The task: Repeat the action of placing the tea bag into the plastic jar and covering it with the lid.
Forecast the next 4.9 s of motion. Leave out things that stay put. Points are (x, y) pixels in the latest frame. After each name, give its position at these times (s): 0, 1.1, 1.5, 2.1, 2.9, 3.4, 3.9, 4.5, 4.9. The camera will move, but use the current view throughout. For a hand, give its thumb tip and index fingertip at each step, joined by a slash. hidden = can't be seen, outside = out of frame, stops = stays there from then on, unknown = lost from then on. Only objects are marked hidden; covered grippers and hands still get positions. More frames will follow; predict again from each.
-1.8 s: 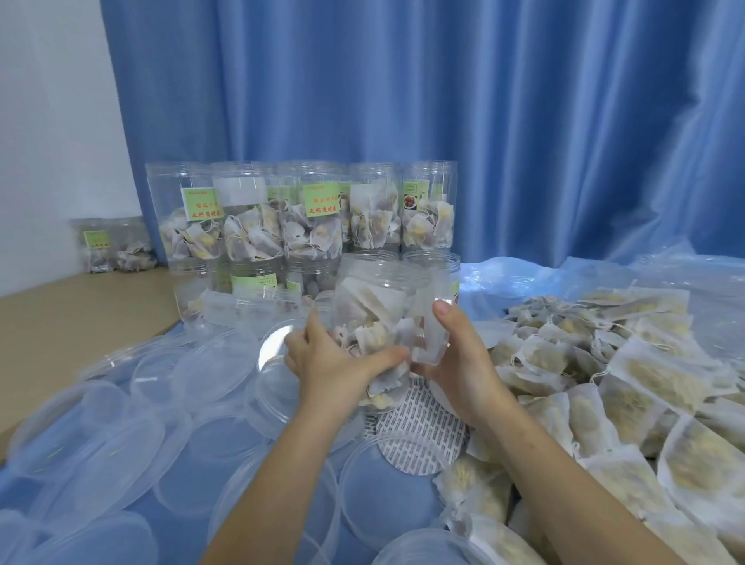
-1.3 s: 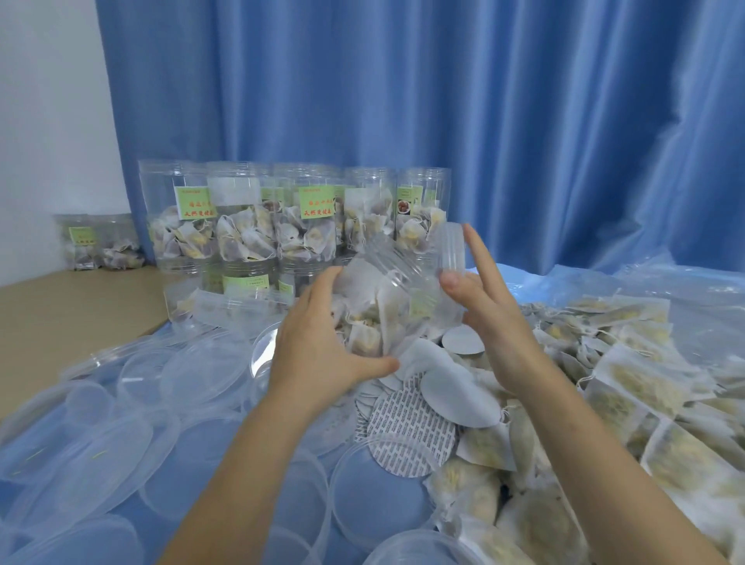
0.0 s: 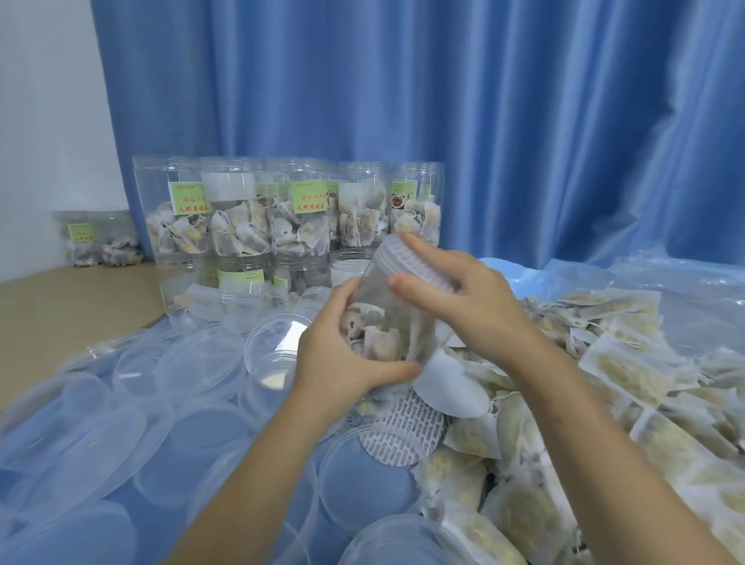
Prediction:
clear plastic jar of tea bags: (388, 312) (4, 265) (29, 283) (153, 251) (179, 243) (205, 224) (146, 192) hidden hidden
clear plastic screw lid: (416, 266) (3, 202) (24, 244) (174, 226) (190, 224) (212, 211) (212, 211) hidden hidden
lidded tea jar with green label: hidden hidden (177, 236) (177, 236) (150, 234) stops
lidded tea jar with green label: hidden hidden (113, 210) (156, 195) (172, 223) (171, 225) (171, 225) (171, 225) hidden
left hand: (424, 372)/(379, 282) (79, 306)/(17, 256) (71, 300)/(38, 275) (130, 193)/(143, 189) (160, 215)/(161, 201) (180, 232)/(191, 237) unknown
right hand: (387, 279)/(397, 222) outside (7, 285)/(15, 225) (141, 236)/(158, 214) (169, 230)/(183, 208) (179, 234)/(197, 225) (90, 207)/(95, 215) (90, 210)/(80, 224) (288, 219)/(274, 224)

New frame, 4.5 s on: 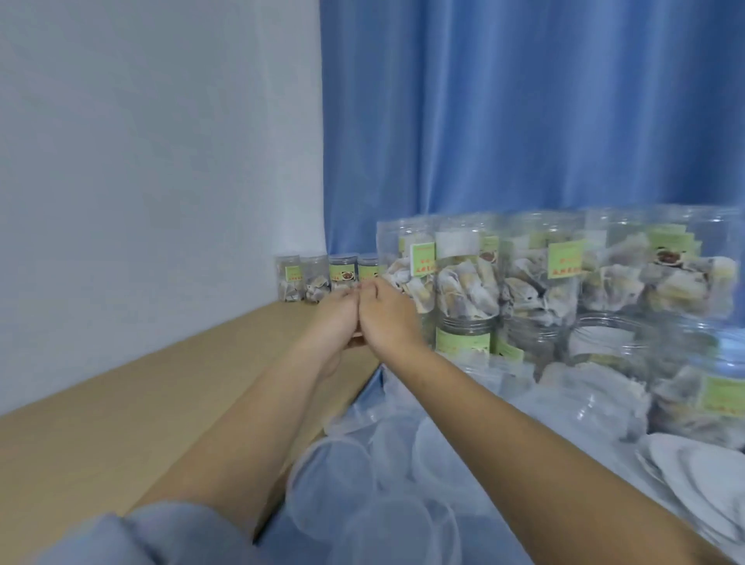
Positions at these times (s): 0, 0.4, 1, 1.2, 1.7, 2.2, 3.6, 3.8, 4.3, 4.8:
clear jar of tea bags with green label: (703, 384) (703, 384) (703, 384) (703, 384) (703, 384) (709, 386) outside outside outside outside
left hand: (369, 299)/(385, 294) (599, 334)/(623, 326) (732, 425)/(744, 410) (736, 429)/outside outside (714, 427)/(730, 420) outside/(650, 339) outside/(661, 361) outside/(645, 362) outside/(646, 335)
right hand: (370, 285)/(354, 295) (607, 309)/(572, 309) outside/(732, 448) outside outside (696, 335)/(695, 328) outside outside outside outside

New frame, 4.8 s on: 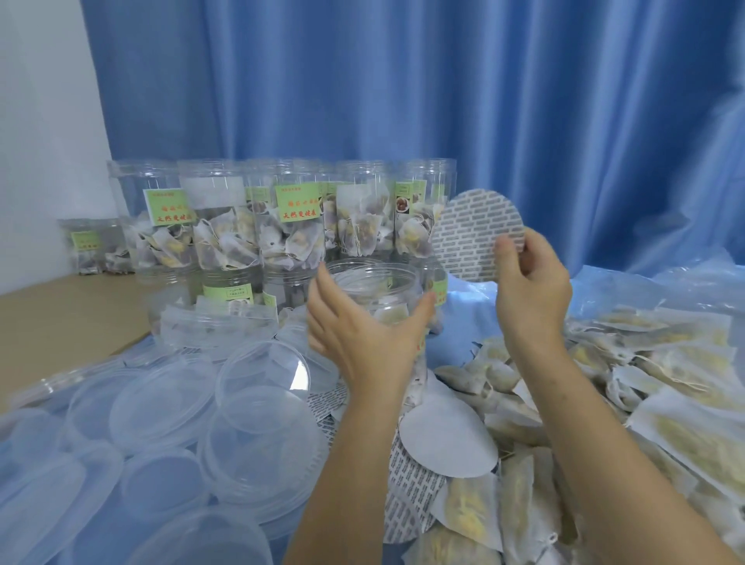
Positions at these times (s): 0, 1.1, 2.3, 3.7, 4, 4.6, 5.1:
clear jar of tea bags with green label: (382, 326) (359, 347) (359, 347) (373, 357) (371, 330) (262, 326) (269, 334)
round printed seal liner: (477, 235) (183, 325) (259, 299) hidden (377, 266) hidden hidden
clear plastic screw lid: (263, 444) (272, 440) (275, 314) (368, 291) (377, 269) (340, 310) (335, 315)
left hand: (433, 288)/(324, 263) (183, 334)/(178, 308) (231, 277)/(275, 272) (261, 308)/(293, 327) (290, 317)/(294, 329) (215, 303)/(239, 304) (220, 313)/(241, 316)
right hand: (505, 236)/(492, 238) (239, 407)/(280, 377) (283, 259)/(290, 237) (329, 335)/(350, 264) (344, 311)/(361, 222) (334, 335)/(335, 244) (299, 300)/(314, 245)

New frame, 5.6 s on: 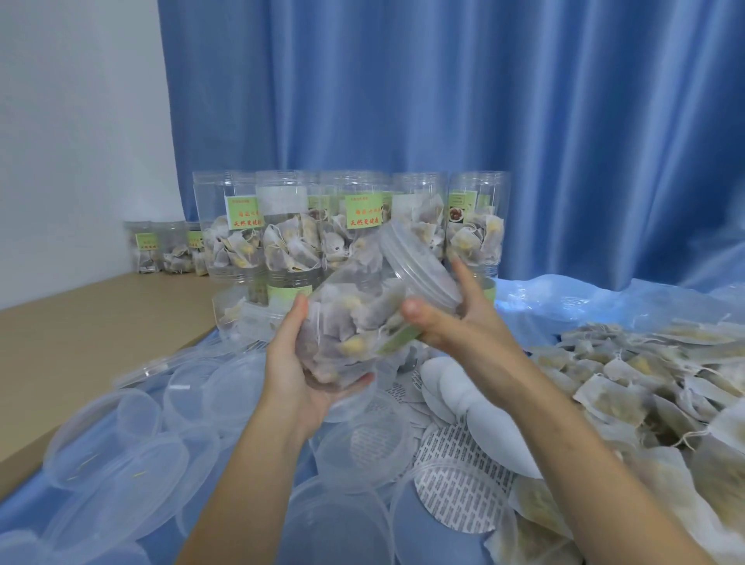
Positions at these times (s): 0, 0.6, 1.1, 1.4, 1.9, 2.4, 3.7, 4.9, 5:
clear jar of tea bags with green label: (370, 309) (381, 271) (175, 296) (102, 374) (119, 253) stops
round printed seal liner: hidden (406, 214) (3, 202) outside hidden hidden hidden hidden hidden
clear plastic screw lid: (419, 267) (402, 232) (184, 226) (95, 299) (113, 231) stops
left hand: (314, 295)/(352, 305) (406, 303)/(346, 232) (44, 321)/outside outside outside (39, 329)/(47, 283) (455, 346)/(457, 329) (426, 335)/(428, 324) (425, 337)/(429, 326)
right hand: (400, 315)/(441, 247) (361, 285)/(414, 225) outside/(42, 277) outside (77, 337)/(121, 293) (39, 314)/(50, 289) (506, 380)/(493, 379) (448, 334)/(448, 331) (453, 348)/(458, 353)

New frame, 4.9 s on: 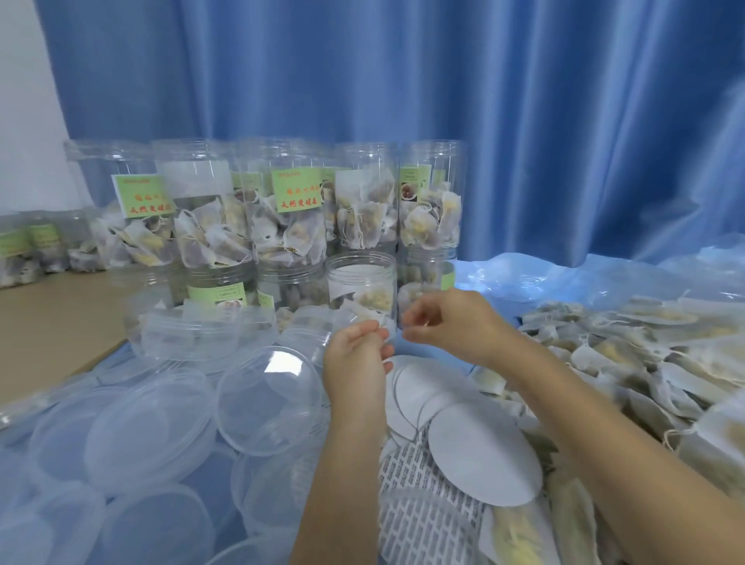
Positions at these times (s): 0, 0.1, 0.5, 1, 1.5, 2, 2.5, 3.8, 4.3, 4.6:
clear jar of tea bags with label: (362, 294) (362, 294) (362, 294) (362, 294) (362, 294) (362, 294) hidden (358, 310) (365, 307) (414, 279)
round white seal liner: (484, 452) (484, 452) (485, 452) (436, 392) (410, 322) (417, 241) (382, 294) hidden hidden hidden
clear plastic screw lid: (269, 400) (269, 400) (269, 400) (269, 400) (256, 404) (316, 303) (385, 295) (352, 257) (362, 261) (437, 241)
left hand: (379, 335)/(380, 323) (378, 338)/(381, 325) (382, 343)/(390, 331) (374, 320)/(388, 307) (321, 374)/(262, 323) (276, 271)/(300, 281) (325, 273)/(363, 277) (302, 302)/(316, 296) (307, 305)/(321, 298) (324, 306)/(328, 306)
right hand: (404, 331)/(404, 328) (410, 348)/(416, 354) (474, 441)/(449, 399) (435, 370)/(437, 372) (417, 310)/(420, 306) (443, 238)/(440, 221) (394, 276)/(389, 247) (334, 276)/(338, 240) (338, 281)/(348, 239) (406, 264)/(426, 210)

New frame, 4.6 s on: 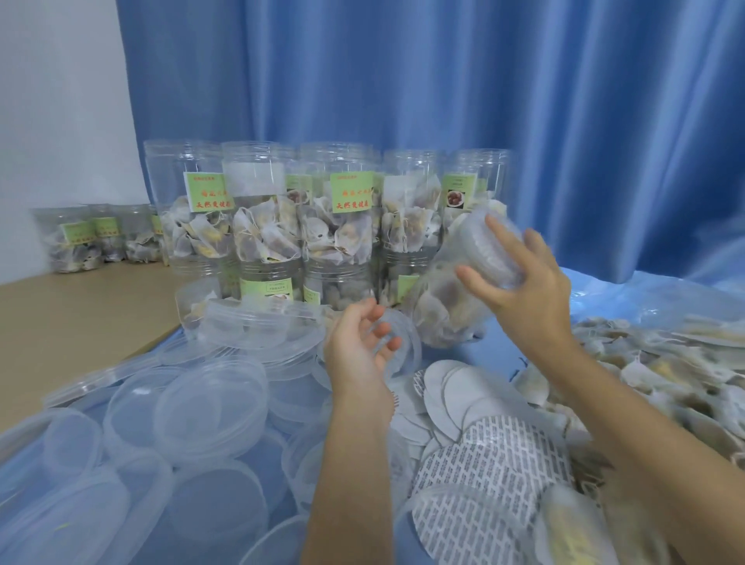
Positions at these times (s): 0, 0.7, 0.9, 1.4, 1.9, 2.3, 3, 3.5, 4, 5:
clear jar of tea bags with label: (463, 283) (422, 306) (415, 307) (411, 304) (402, 289) (425, 269) (71, 277) outside (88, 238) (88, 238)
round white seal liner: hidden hidden hidden hidden hidden (480, 189) outside outside hidden hidden
clear plastic screw lid: (494, 246) (500, 292) (495, 294) (491, 289) (468, 253) (451, 205) (61, 172) outside (81, 206) (81, 206)
left hand: (374, 304)/(379, 304) (365, 290)/(380, 297) (359, 291)/(377, 302) (358, 293)/(377, 295) (334, 281)/(354, 278) (410, 273)/(389, 188) outside outside outside (426, 323)/(418, 293)
right hand: (456, 268)/(479, 217) (524, 298)/(492, 236) (520, 353)/(489, 242) (536, 265)/(484, 232) (475, 305)/(472, 207) (462, 252)/(502, 168) outside outside (36, 299)/(81, 285) (416, 301)/(399, 309)

